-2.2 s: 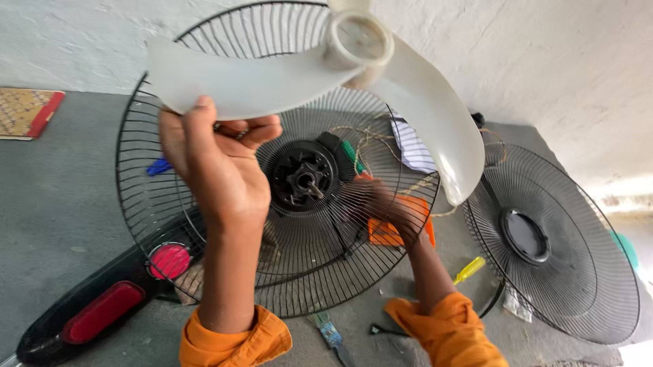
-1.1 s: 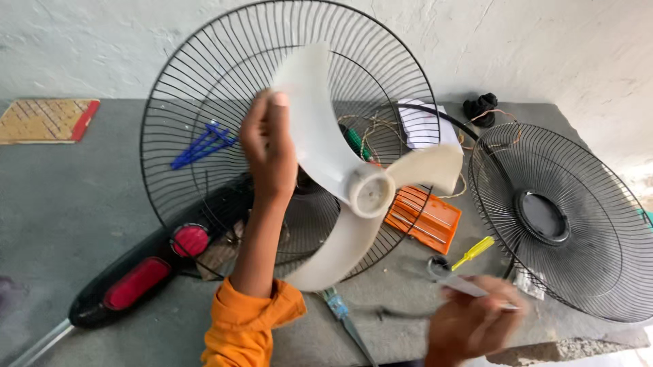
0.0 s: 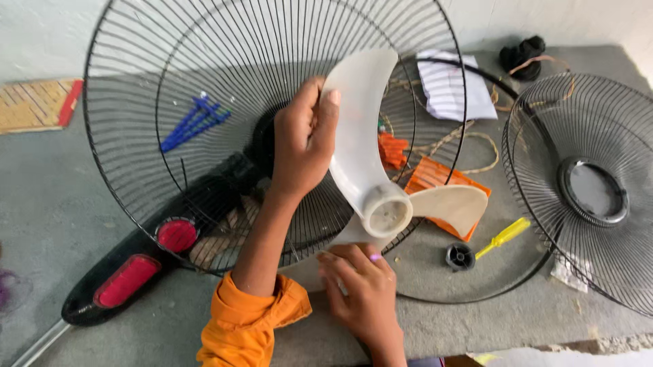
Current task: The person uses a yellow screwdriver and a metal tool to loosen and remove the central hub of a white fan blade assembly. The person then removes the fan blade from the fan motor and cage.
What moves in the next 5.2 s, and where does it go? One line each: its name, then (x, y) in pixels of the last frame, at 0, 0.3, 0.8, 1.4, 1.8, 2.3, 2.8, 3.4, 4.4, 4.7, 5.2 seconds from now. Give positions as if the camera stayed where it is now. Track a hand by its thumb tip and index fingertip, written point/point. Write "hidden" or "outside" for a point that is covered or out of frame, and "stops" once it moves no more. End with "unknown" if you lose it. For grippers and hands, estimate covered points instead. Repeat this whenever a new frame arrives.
white three-blade fan propeller: (387, 214) (386, 214) (389, 216) (384, 215) (398, 224) (392, 221) (388, 221) (388, 221) (387, 225) (390, 226) (434, 228)
thin metal screwdriver shaft: hidden hidden hidden (431, 250) (429, 281) (446, 259) (437, 261) (458, 229) (452, 225) (452, 228) (482, 258)
left hand: (335, 93)/(335, 110) (336, 97)/(338, 104) (342, 102)/(341, 97) (337, 105)/(342, 100) (371, 155)/(358, 113) (355, 146)/(353, 115) (352, 146)/(347, 123) (351, 148)/(348, 124) (355, 153)/(350, 137) (350, 153)/(345, 123) (369, 155)/(355, 118)
right hand: (327, 274)/(325, 262) (287, 287)/(278, 261) (286, 260)/(295, 259) (442, 266)/(452, 268) (412, 242)/(418, 235) (419, 230)/(425, 227) (418, 233)/(425, 234) (420, 218)/(429, 224) (414, 229)/(422, 226) (423, 219)/(434, 220) (443, 227)/(437, 227)

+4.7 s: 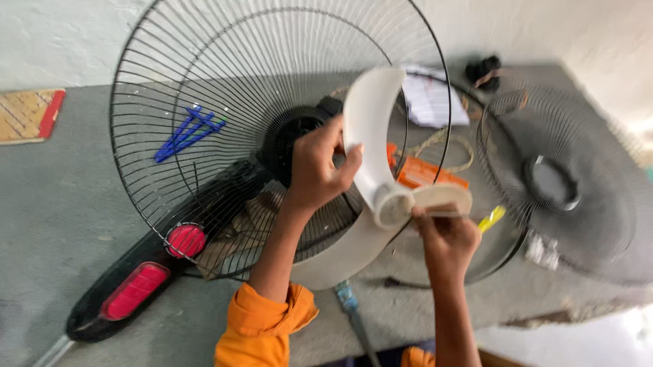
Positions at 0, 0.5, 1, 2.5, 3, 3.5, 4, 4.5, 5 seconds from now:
white three-blade fan propeller: (394, 208) (430, 209) (436, 208) (410, 214) (410, 214) (419, 221) (414, 219) (400, 210) (401, 210)
thin metal screwdriver shaft: (439, 214) (462, 240) (457, 238) (426, 259) (432, 260) (436, 266) (439, 254) (430, 260) (420, 252)
left hand: (362, 144)/(359, 118) (383, 144)/(372, 112) (422, 210)/(397, 159) (403, 233)/(371, 183) (401, 236)/(375, 189) (401, 239)/(390, 209) (399, 237)/(376, 196) (392, 230)/(360, 184) (392, 231)/(364, 187)
right hand: (414, 206)/(423, 208) (431, 213)/(426, 214) (432, 215)/(429, 208) (416, 237)/(419, 241) (417, 238)/(421, 241) (421, 238)/(420, 245) (430, 238)/(431, 244) (412, 240)/(415, 241) (407, 235)/(409, 235)

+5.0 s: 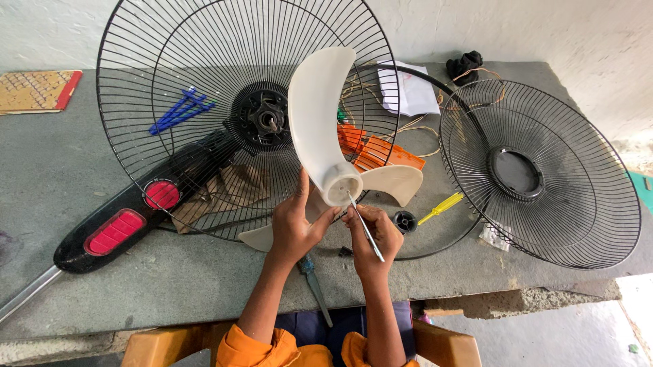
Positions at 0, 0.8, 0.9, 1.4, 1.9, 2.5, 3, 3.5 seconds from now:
white three-blade fan propeller: (343, 188) (348, 192) (346, 189) (366, 208) (355, 227) (338, 215) (333, 221) (347, 210)
thin metal screwdriver shaft: (365, 227) (390, 214) (385, 218) (411, 239) (475, 262) (379, 242) (366, 243) (385, 246)
left hand: (339, 209)/(304, 165) (343, 214)/(312, 173) (342, 214)/(313, 171) (351, 228)/(330, 191) (341, 240)/(324, 225) (320, 226)/(329, 219) (316, 241)/(309, 239) (340, 232)/(318, 204)
right hand: (352, 212)/(356, 212) (366, 202)/(366, 204) (368, 208)/(368, 206) (390, 231)/(396, 231) (462, 245)/(466, 254) (366, 238)/(361, 221) (354, 251)/(354, 238) (373, 248)/(370, 240)

